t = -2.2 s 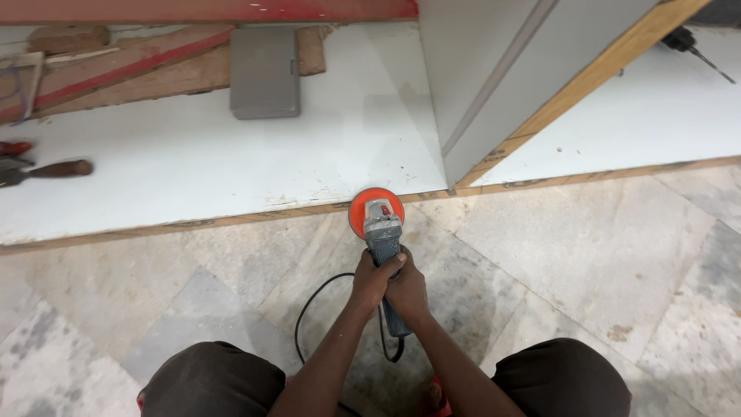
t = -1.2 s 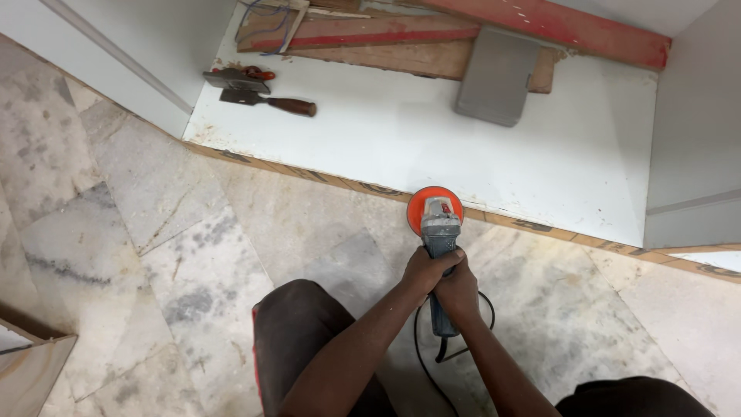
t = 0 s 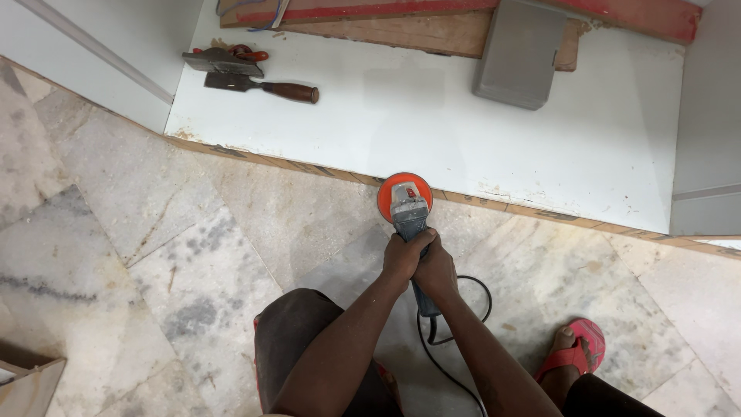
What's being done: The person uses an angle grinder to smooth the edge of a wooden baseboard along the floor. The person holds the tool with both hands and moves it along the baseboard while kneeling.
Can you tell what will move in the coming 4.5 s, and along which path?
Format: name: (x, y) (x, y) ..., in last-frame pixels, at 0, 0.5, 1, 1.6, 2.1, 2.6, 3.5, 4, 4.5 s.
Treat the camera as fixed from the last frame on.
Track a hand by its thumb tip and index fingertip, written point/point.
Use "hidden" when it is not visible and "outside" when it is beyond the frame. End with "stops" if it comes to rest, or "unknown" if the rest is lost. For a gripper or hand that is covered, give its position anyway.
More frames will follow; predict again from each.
angle grinder with orange disc: (410, 224) (416, 225) (423, 228) (447, 236) (465, 244) (489, 256) (462, 250) (474, 256) (492, 262)
left hand: (432, 231)/(426, 240) (438, 235)/(419, 241) (444, 237)/(429, 243) (468, 248)/(448, 253) (486, 258)/(462, 262) (512, 272)/(483, 271) (488, 262)/(462, 266) (500, 271)/(474, 273) (519, 277)/(489, 277)
right hand: (406, 255)/(426, 237) (410, 256)/(427, 240) (417, 256)/(433, 243) (438, 264)/(455, 252) (452, 272)/(471, 260) (475, 285)/(494, 271) (457, 279)/(473, 265) (468, 287)/(485, 273) (484, 291)/(500, 280)

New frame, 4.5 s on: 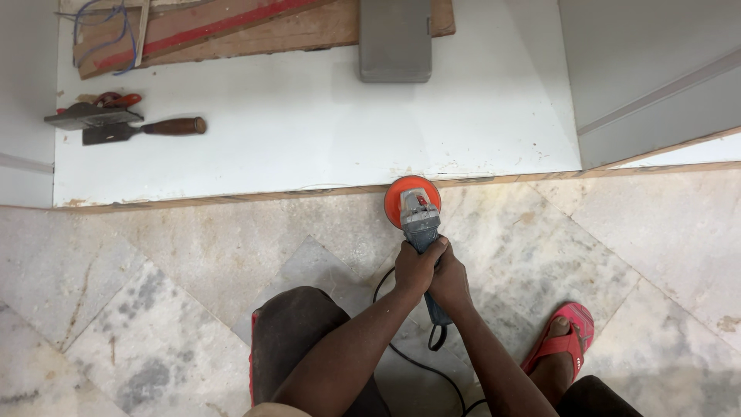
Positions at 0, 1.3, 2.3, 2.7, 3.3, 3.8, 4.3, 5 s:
angle grinder with orange disc: (421, 232) (484, 230) (386, 234) (416, 233) (447, 237) (466, 235) (491, 240) (473, 234)
left hand: (445, 240)/(424, 247) (510, 242)/(480, 248) (406, 240)/(393, 247) (438, 244)/(420, 251) (470, 248)/(450, 252) (490, 248)/(465, 253) (517, 255)/(484, 257) (503, 245)/(474, 251)
right hand: (420, 262)/(436, 246) (472, 261)/(491, 248) (389, 266)/(404, 243) (415, 268)/(431, 248) (441, 269)/(458, 253) (457, 269)/(475, 254) (480, 273)/(499, 257) (473, 268)/(487, 248)

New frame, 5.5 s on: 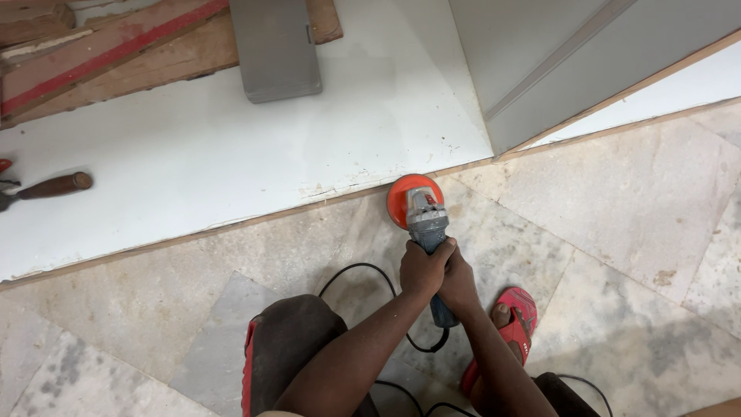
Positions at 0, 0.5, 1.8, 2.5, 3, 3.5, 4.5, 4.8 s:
angle grinder with orange disc: (428, 231) (450, 230) (320, 247) (347, 244) (360, 243) (386, 241) (393, 238) (406, 236)
left hand: (454, 241)/(425, 250) (474, 245)/(440, 251) (339, 252)/(333, 262) (367, 250)/(358, 260) (381, 249)/(372, 257) (406, 251)/(387, 260) (417, 247)/(396, 256) (429, 247)/(407, 255)
right hand: (425, 266)/(442, 246) (438, 267)/(457, 251) (331, 281)/(345, 253) (354, 277)/(368, 252) (365, 277)/(380, 255) (381, 277)/(399, 258) (393, 273)/(410, 254) (402, 272)/(419, 252)

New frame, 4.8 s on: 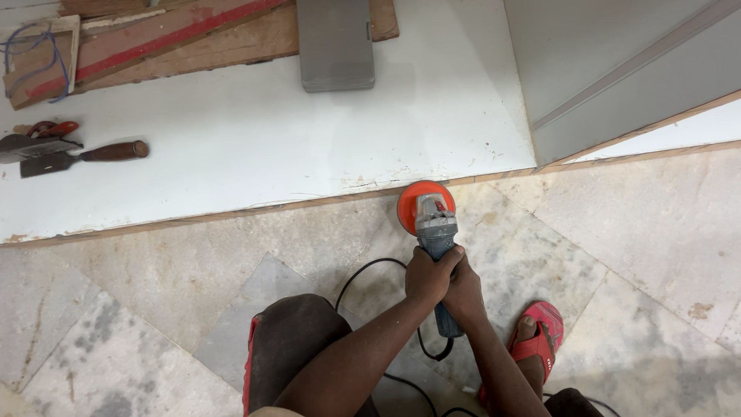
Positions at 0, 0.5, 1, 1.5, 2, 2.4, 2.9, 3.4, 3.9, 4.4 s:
angle grinder with orange disc: (437, 237) (423, 236) (456, 231) (427, 236) (456, 231) (489, 227) (511, 221) (491, 223) (457, 228) (429, 235)
left hand: (461, 250)/(435, 257) (450, 244)/(428, 253) (482, 243)/(452, 252) (455, 244)/(434, 252) (484, 242)/(454, 252) (519, 242)/(479, 248) (536, 238)/(496, 241) (517, 240)/(479, 244) (483, 244)/(450, 250) (457, 248)/(426, 255)
right hand: (430, 273)/(448, 255) (426, 269)/(440, 248) (450, 267)/(466, 252) (433, 269)/(444, 249) (455, 267)/(470, 247) (480, 261)/(496, 249) (497, 253)/(511, 245) (481, 256)/(496, 246) (451, 263)/(466, 247) (428, 267)/(441, 251)

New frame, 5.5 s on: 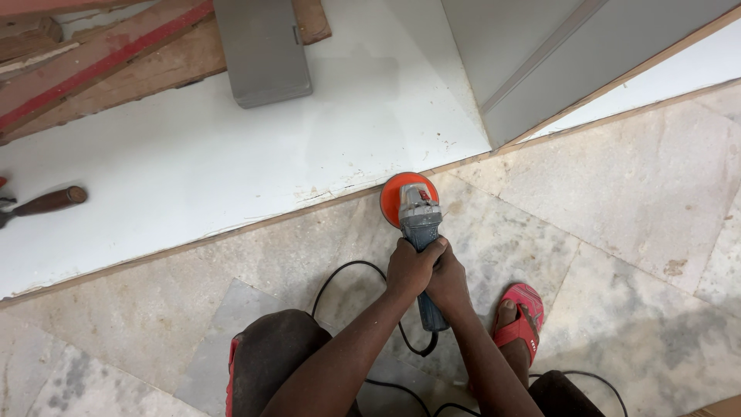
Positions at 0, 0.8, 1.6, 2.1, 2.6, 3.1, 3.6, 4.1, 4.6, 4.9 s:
angle grinder with orange disc: (420, 227) (360, 217) (224, 211) (102, 276) (63, 309) (119, 276) (142, 302) (84, 316) (86, 316) (94, 318)
left hand: (443, 242)/(419, 252) (382, 232)/(364, 240) (213, 261)/(234, 255) (261, 353)/(273, 369) (153, 352)/(185, 354) (127, 288)/(156, 272) (157, 303)/(175, 301) (86, 318)/(121, 320) (91, 318)/(126, 319) (93, 322)/(128, 318)
right hand: (414, 263)/(432, 246) (359, 260)/(376, 232) (221, 247)/(237, 211) (100, 323)/(110, 280) (65, 355)/(75, 309) (129, 310)/(147, 274) (131, 344)/(155, 304) (80, 352)/(110, 313) (82, 354)/(110, 314) (87, 355)/(118, 316)

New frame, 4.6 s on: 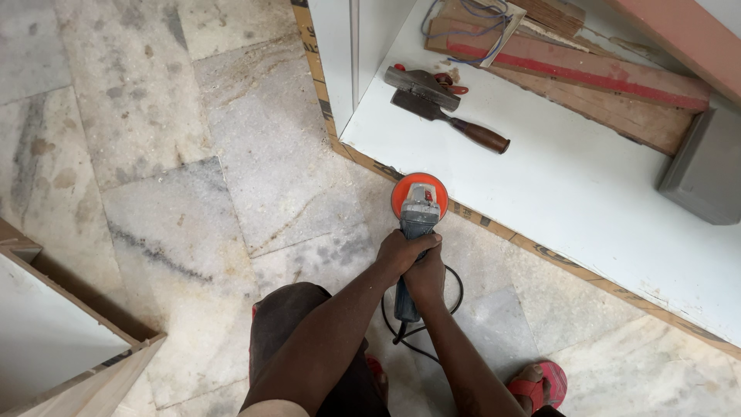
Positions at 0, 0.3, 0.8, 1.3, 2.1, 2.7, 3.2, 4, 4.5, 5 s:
angle grinder with orange disc: (418, 228) (425, 235) (426, 235) (426, 233) (438, 252) (440, 253) (446, 256) (445, 262) (459, 272) (490, 287)
left hand: (438, 239)/(426, 249) (444, 245)/(433, 252) (446, 246)/(432, 255) (446, 243)/(423, 251) (459, 268)/(431, 271) (460, 268)/(434, 272) (467, 275)/(436, 274) (469, 280)/(441, 282) (483, 294)/(454, 295) (514, 311)/(478, 308)
right hand: (401, 252)/(425, 238) (406, 256)/(429, 245) (406, 256)/(431, 247) (408, 256)/(431, 246) (420, 279)/(441, 268) (419, 278)/(443, 268) (426, 282)/(449, 274) (425, 288)/(448, 278) (438, 295)/(458, 291) (465, 309)/(487, 301)

